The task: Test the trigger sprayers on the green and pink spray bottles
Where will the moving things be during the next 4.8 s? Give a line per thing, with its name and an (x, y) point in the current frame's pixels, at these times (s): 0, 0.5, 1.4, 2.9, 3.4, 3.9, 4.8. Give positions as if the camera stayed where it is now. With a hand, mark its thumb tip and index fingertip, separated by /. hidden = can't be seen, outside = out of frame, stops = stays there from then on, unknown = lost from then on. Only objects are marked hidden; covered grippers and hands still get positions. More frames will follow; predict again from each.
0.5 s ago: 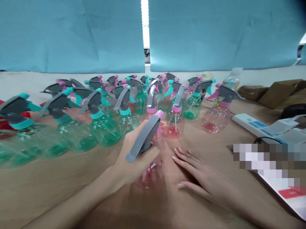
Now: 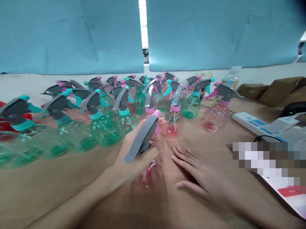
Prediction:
pink spray bottle with grey trigger head: (149, 158) (152, 161) (153, 162) (153, 162) (154, 166) (160, 170) (225, 161)
left hand: (154, 146)/(161, 135) (158, 151)/(162, 149) (159, 152)/(170, 134) (158, 153)/(169, 138) (157, 154)/(159, 151) (167, 151)/(171, 149) (254, 172)/(220, 121)

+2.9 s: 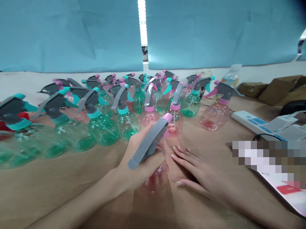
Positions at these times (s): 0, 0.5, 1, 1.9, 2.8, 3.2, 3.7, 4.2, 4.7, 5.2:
pink spray bottle with grey trigger head: (153, 162) (154, 166) (161, 170) (226, 160) (197, 114) stops
pink spray bottle with grey trigger head: (217, 110) (217, 110) (217, 110) (217, 110) (217, 110) (217, 110) (225, 108) (229, 163) (174, 167) (157, 171)
left hand: (158, 152)/(170, 137) (157, 153)/(160, 150) (167, 150)/(171, 148) (255, 170)/(220, 119) (187, 155)/(185, 149) (196, 149)/(194, 145) (206, 151)/(205, 147) (242, 164)/(216, 121) (191, 161)/(188, 144) (167, 154)/(165, 155)

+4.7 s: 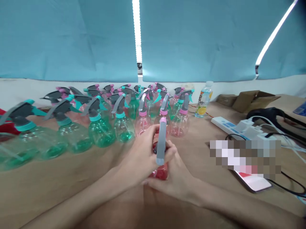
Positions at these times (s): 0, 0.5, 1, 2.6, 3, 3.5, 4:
pink spray bottle with grey trigger head: (161, 156) (147, 159) (150, 155) stops
left hand: (171, 149)/(170, 138) (155, 145)/(153, 145) (156, 143)/(162, 138) (160, 142)/(161, 142) (160, 143)/(172, 130) (158, 144)/(170, 132) (156, 147)/(168, 139)
right hand: (140, 180)/(148, 150) (164, 178)/(161, 149) (167, 172)/(164, 152) stops

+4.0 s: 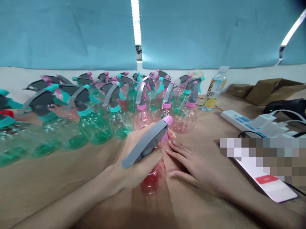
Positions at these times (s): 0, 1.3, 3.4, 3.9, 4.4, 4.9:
left hand: (156, 152)/(172, 141) (158, 145)/(165, 135) (157, 149)/(158, 148) (159, 148)/(159, 142) (161, 146)/(164, 141) (162, 148)/(164, 148)

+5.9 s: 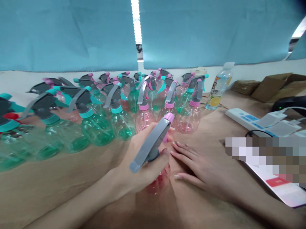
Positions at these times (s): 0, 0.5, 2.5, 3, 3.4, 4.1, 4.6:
pink spray bottle with grey trigger head: (155, 163) (155, 163) hidden (187, 173) (219, 172) (218, 109) (213, 109)
left hand: (167, 149)/(167, 143) (168, 151)/(172, 126) unknown

